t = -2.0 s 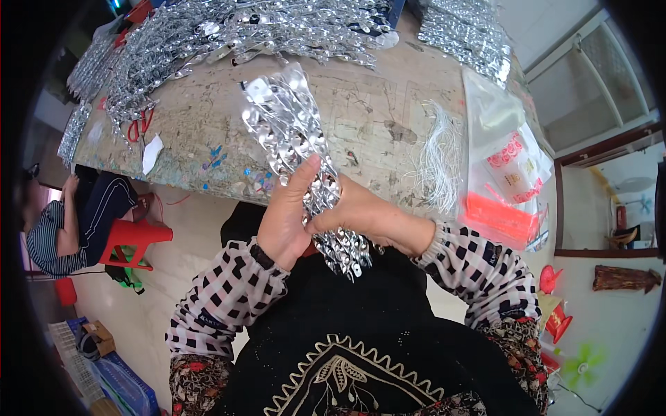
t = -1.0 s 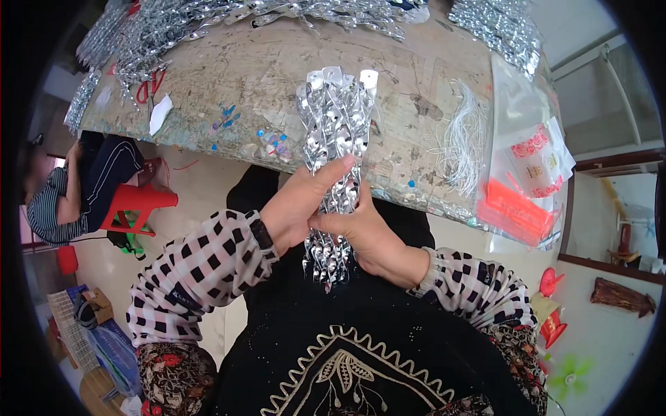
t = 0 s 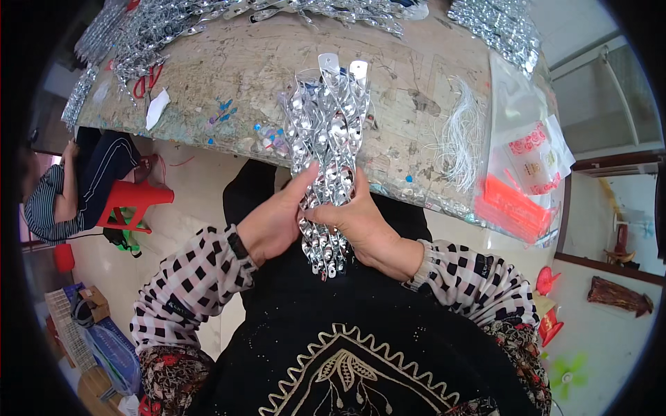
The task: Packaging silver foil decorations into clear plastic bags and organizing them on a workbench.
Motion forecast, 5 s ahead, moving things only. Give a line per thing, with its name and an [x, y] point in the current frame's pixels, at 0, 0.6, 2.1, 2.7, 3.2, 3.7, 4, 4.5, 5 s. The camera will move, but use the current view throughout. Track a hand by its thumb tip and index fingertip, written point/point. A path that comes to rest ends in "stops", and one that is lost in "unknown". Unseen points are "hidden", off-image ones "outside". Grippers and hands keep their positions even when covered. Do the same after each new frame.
left hand: [316, 160]/[344, 169] [300, 164]/[332, 165] [310, 239]/[329, 192] [325, 245]/[332, 191] [327, 244]/[329, 185] [324, 239]/[328, 186] [321, 239]/[324, 207] [311, 229]/[321, 215] [314, 221]/[320, 209]
right hand: [310, 210]/[334, 166] [307, 213]/[335, 166] [306, 177]/[320, 174] [313, 200]/[325, 192] [328, 250]/[327, 220] [331, 221]/[298, 204] [311, 217]/[264, 210] [315, 212]/[272, 201] [316, 196]/[290, 190]

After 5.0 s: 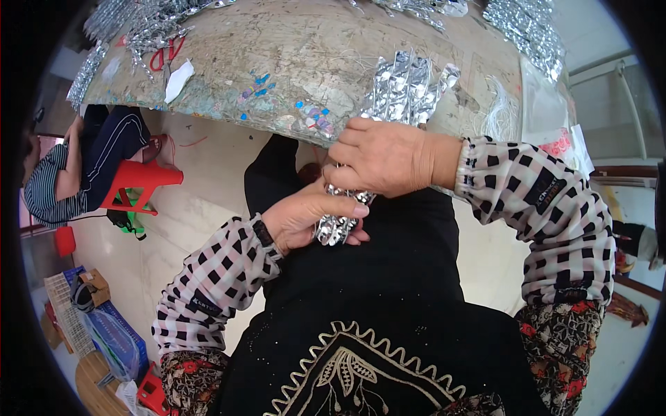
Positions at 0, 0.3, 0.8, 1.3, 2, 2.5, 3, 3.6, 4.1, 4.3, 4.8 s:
bundle of twisted silver foil strips: [379, 148] [378, 146] [415, 178] [462, 288] [462, 263] [481, 261] [498, 246] [476, 259] stops
left hand: [366, 208]/[367, 195] [361, 203]/[361, 193] [378, 263]/[378, 248] [420, 312]/[415, 302] [444, 190]/[435, 230] [464, 237]/[457, 225] [483, 212]/[474, 202] [457, 230]/[448, 223] [476, 170]/[477, 152] [519, 171]/[522, 166] [527, 171]/[531, 165]
right hand: [362, 182]/[338, 173] [358, 174]/[329, 162] [393, 218]/[340, 202] [436, 298]/[435, 246] [449, 274]/[441, 229] [463, 270]/[453, 241] [482, 253]/[467, 226] [461, 268]/[449, 247] [458, 266]/[444, 245] [458, 265]/[448, 245] [463, 267]/[449, 244]

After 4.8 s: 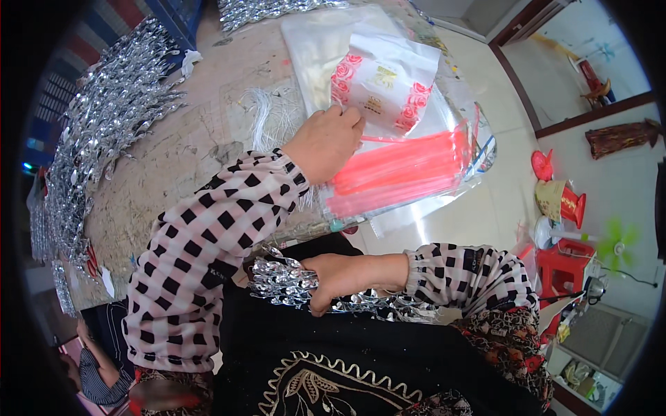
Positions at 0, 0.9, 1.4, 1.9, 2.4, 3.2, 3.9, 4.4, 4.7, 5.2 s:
bundle of twisted silver foil strips: [341, 291] [345, 296] [345, 297] [346, 297] [359, 309] [345, 303] [342, 300] [350, 298] stops
thin red plastic strip: [382, 139] [364, 144] [354, 147] hidden hidden [402, 246] stops
left hand: [353, 142]/[355, 129] [351, 181]/[371, 169] [324, 130]/[329, 123] [358, 157]/[365, 151] [428, 235]/[435, 232] [389, 192]/[412, 167] outside [343, 136]/[302, 144] [344, 135]/[310, 145] [334, 134]/[308, 143]
right hand: [316, 315]/[303, 292] [321, 318]/[304, 293] [320, 319]/[306, 296] [324, 318]/[308, 294] [339, 322]/[324, 311] [327, 325]/[310, 298] [329, 320]/[314, 296] stops

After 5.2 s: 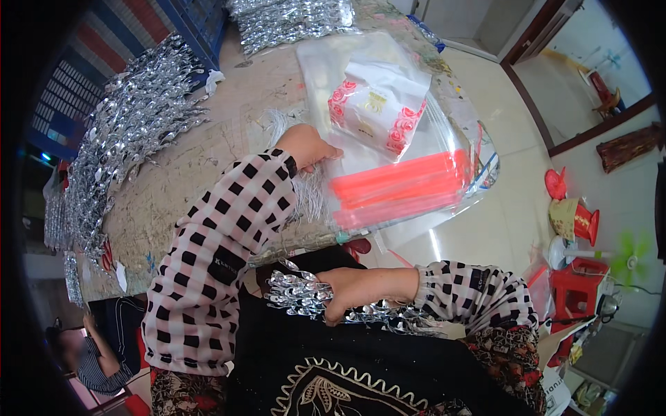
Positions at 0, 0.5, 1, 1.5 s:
clear plastic bag with red seal: [375, 109] [376, 114] [370, 110] [357, 110]
white packet with pink rose print: [377, 110] [376, 113] [369, 99] [360, 107]
left hand: [340, 153]/[317, 161] [336, 140]/[328, 149] [327, 112]/[330, 116] [314, 105]/[321, 107]

